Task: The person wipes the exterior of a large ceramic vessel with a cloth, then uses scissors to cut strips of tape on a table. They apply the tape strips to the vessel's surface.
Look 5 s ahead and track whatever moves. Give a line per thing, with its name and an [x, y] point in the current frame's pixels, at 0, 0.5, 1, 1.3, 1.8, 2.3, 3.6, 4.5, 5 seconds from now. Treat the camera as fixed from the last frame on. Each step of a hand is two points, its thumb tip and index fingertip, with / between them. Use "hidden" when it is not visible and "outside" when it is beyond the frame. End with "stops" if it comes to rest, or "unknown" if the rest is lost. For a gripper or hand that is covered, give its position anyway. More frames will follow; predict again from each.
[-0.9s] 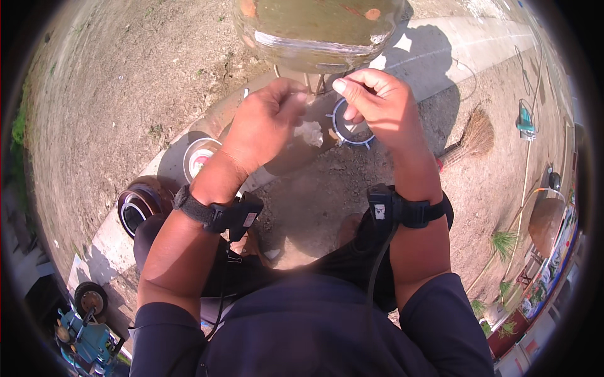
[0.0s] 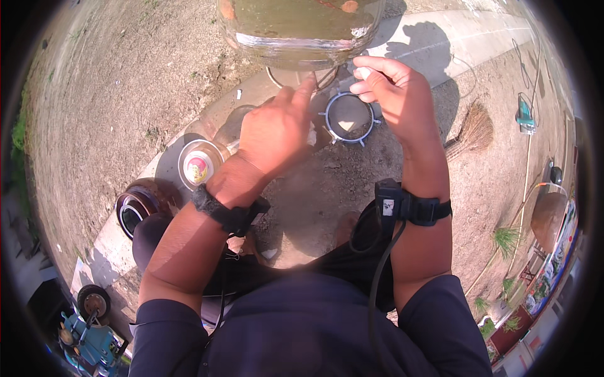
left hand: [307, 118]/[309, 79] [302, 119]/[299, 91] [313, 133]/[311, 112] [262, 85]/[254, 70] [228, 64]/[218, 53] [242, 67]/[232, 57] [243, 66]/[236, 58] [248, 66]/[241, 58] [251, 68]/[241, 60]
right hand: [361, 71]/[355, 61] [365, 63]/[365, 70] [371, 55]/[364, 62] [349, 66]/[350, 83] [294, 111]/[294, 113] [316, 82]/[319, 78] [331, 67]/[335, 69] stops

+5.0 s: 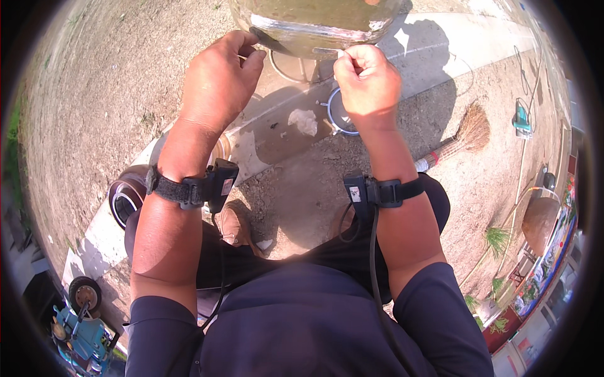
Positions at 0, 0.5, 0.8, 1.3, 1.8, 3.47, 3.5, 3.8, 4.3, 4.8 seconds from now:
small metal staple: [327, 50] [327, 50] [327, 50] [326, 51] [294, 80] [292, 91] [292, 91] [296, 88] [291, 90] [285, 88]
left hand: [260, 52]/[249, 44] [264, 51]/[250, 44] [266, 49]/[250, 44] [267, 49]/[250, 45] [269, 49]/[249, 45] [287, 94]/[298, 96] [287, 95]/[298, 97] [290, 94]/[298, 98] [286, 94]/[292, 97] [279, 85]/[280, 88]
right hand: [339, 60]/[344, 60] [331, 65]/[341, 63] [330, 70]/[339, 72] [336, 60]/[342, 59] [304, 90]/[310, 88] [302, 95]/[294, 84] [302, 95]/[294, 84] [305, 92]/[300, 87] [303, 93]/[296, 86] [292, 96]/[288, 97]

